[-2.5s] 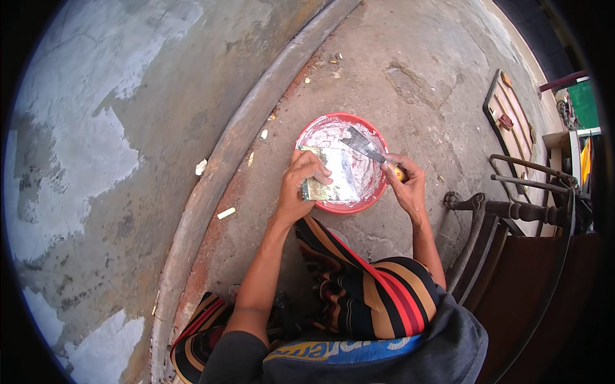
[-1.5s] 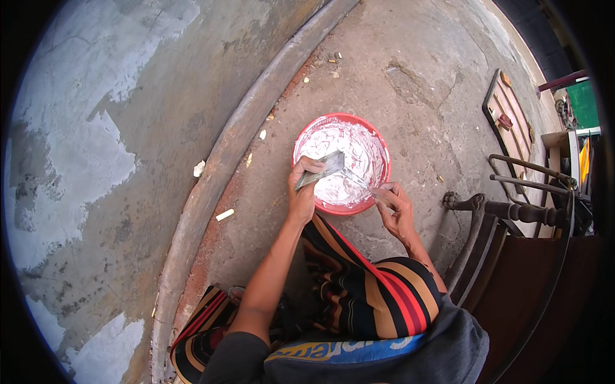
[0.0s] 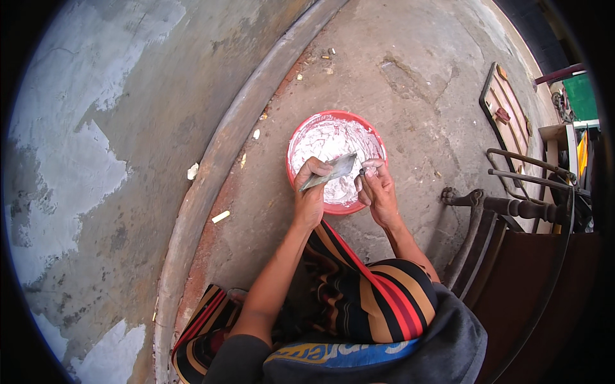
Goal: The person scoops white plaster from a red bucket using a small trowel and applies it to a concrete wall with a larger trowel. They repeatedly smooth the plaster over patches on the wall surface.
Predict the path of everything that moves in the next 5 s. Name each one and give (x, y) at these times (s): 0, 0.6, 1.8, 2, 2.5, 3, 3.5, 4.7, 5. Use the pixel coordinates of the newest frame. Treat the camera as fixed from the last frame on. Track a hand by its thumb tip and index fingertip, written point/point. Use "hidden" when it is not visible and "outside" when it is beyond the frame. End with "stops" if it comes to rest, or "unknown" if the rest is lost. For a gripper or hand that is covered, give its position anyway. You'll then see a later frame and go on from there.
wide rectangular metal plastering blade: (331, 171) (317, 163) (328, 177) (324, 172) (312, 167) (311, 165) (311, 166) (337, 183) (332, 181)
small putty knife with wooden handle: (366, 180) (368, 168) (380, 168) (378, 183) (374, 184) (375, 187) (375, 185) (369, 153) (375, 171)
left hand: (330, 175)/(324, 176) (316, 169)/(309, 170) (328, 186)/(327, 183) (322, 181)/(321, 178) (322, 180)/(317, 174) (323, 177)/(320, 172) (324, 176)/(320, 174) (344, 199)/(347, 193) (340, 195)/(343, 191)
right hand: (368, 170)/(363, 166) (376, 184)/(375, 177) (389, 186)/(388, 170) (392, 198)/(388, 186) (394, 202)/(388, 188) (395, 204)/(387, 190) (394, 202)/(387, 188) (384, 172)/(381, 159) (394, 189)/(389, 175)

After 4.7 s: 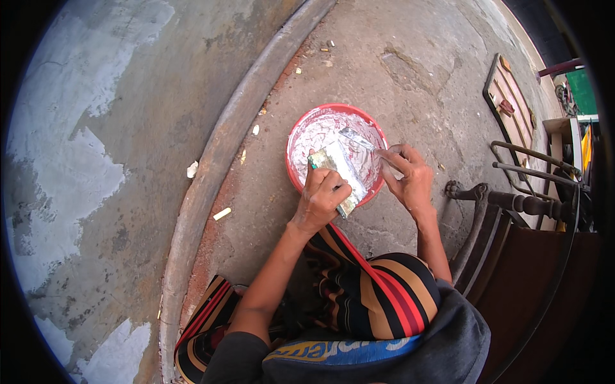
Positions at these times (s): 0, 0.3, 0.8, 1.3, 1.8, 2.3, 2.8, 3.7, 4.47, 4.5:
wide rectangular metal plastering blade: (337, 178) (332, 176) (333, 178) (336, 179) (298, 147) (269, 147) (277, 166) (282, 166) (276, 172) (275, 173)
small putty knife with wooden handle: (370, 147) (376, 165) (364, 152) (369, 152) (378, 151) (382, 164) (372, 149) (337, 141) (343, 155) (340, 156)
left hand: (345, 194)/(347, 188) (341, 190)/(343, 186) (340, 192)/(343, 190) (345, 192)/(343, 191) (297, 159)/(287, 141) (257, 150)/(257, 140) (263, 162)/(275, 152) (268, 156)/(282, 142) (263, 165)/(272, 150) (263, 166)/(272, 151)
right hand: (386, 166)/(382, 153) (396, 184)/(390, 170) (382, 170)/(376, 157) (385, 171)/(380, 160) (389, 166)/(386, 155) (392, 179)/(395, 169) (378, 155)/(383, 154) (346, 145)/(347, 139) (347, 160)/(348, 152) (345, 162)/(347, 153)

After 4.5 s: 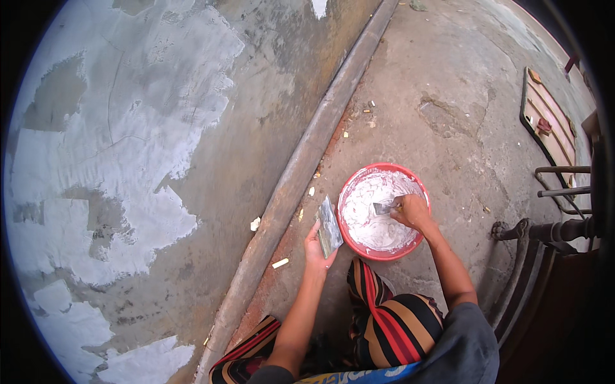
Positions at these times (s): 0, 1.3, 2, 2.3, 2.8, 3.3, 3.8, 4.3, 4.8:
wide rectangular metal plastering blade: (329, 227) (348, 229) (343, 225) (351, 230) (353, 233) (353, 220) (353, 201) (361, 178) (367, 179)
small putty knife with wooden handle: (388, 209) (395, 220) (401, 214) (385, 217) (378, 216) (419, 227) stops
left hand: (318, 220)/(326, 207) (337, 216)/(344, 209) (331, 211)/(336, 202) (342, 217)/(350, 206) (348, 216)/(355, 209) (337, 211)/(329, 205) (341, 215)/(333, 206) (357, 207)/(351, 199) (309, 281)/(305, 311)
right hand: (394, 214)/(395, 206) (403, 229)/(396, 217) (411, 232)/(407, 216) (400, 225)/(387, 218) (389, 233)/(380, 219) (428, 232)/(431, 221) (362, 245)/(360, 217) (370, 192)/(363, 180) (377, 186)/(370, 178)

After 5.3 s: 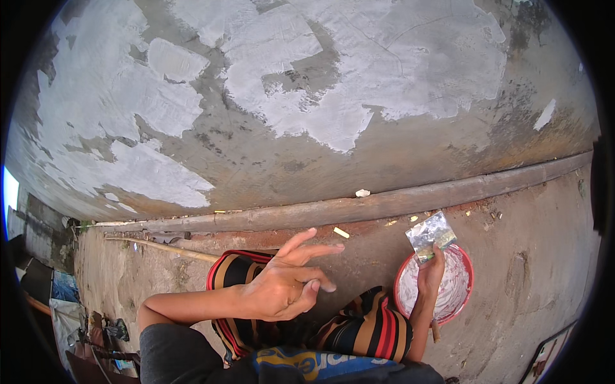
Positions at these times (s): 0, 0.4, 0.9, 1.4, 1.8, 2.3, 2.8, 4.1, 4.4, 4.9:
wide rectangular metal plastering blade: (431, 236) (433, 229) (449, 223) (465, 184) (497, 189) (490, 210) (525, 189) (527, 160) (553, 111) (553, 84)
left hand: (313, 284)/(344, 275) (329, 338)/(326, 341) (346, 319)/(360, 298) (343, 307)/(360, 291) (383, 293)/(395, 283) (373, 246)/(370, 229) (462, 256)/(463, 236) (462, 229)/(450, 218) (462, 233)/(452, 224) (467, 241)/(462, 235)
right hand: (438, 244)/(434, 238) (442, 237)/(435, 230) (458, 228)/(452, 221) (474, 195)/(467, 188) (494, 195)/(495, 194) (486, 211)/(489, 207) (519, 199)/(522, 190) (522, 163)/(513, 167) (548, 117)/(545, 121) (546, 86)/(547, 93)

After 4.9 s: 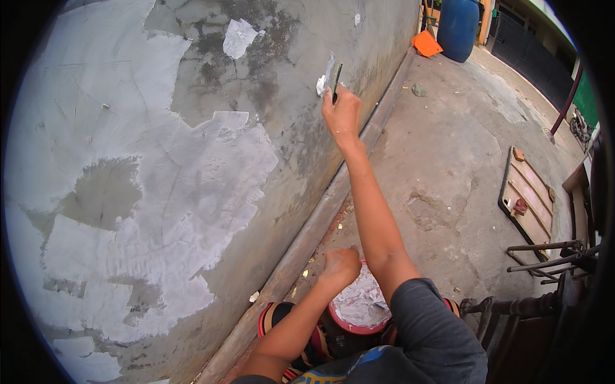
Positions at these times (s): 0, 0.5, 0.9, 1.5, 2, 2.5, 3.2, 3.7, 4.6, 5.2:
wide rectangular metal plastering blade: (332, 78) (329, 89) (337, 82) (344, 84) (330, 72) (292, 113) (341, 39) (318, 64) (327, 30) (331, 47)
right hand: (326, 88)/(330, 92) (334, 108)/(337, 105) (339, 94)/(344, 98) (341, 101)/(345, 91) (337, 90)/(339, 85) (311, 118)/(313, 112) (347, 56)/(353, 54) (339, 78)/(332, 63) (340, 48)/(336, 37) (333, 70)/(331, 52)

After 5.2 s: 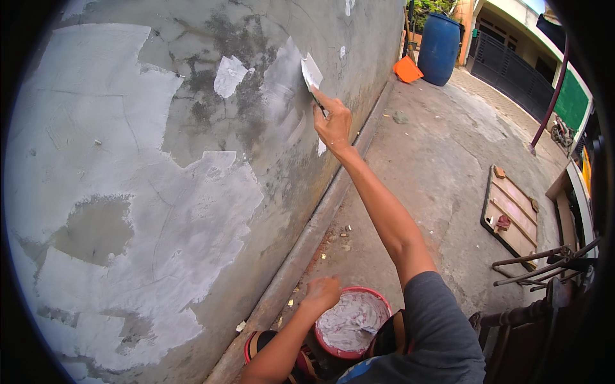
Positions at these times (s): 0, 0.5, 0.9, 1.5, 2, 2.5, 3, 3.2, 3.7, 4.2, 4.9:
wide rectangular metal plastering blade: (312, 83) (330, 67) (305, 103) (345, 77) (310, 127) (320, 124) (302, 184) (317, 147) (230, 126) (251, 103) (208, 141)
right hand: (314, 106)/(312, 88) (340, 77)/(338, 69) (333, 113)/(323, 97) (353, 86)/(349, 77) (333, 135)/(319, 126) (325, 137)/(326, 123) (310, 190)/(306, 185) (313, 165)/(310, 167) (238, 165)/(230, 128) (272, 121)/(266, 99) (240, 140)/(204, 135)

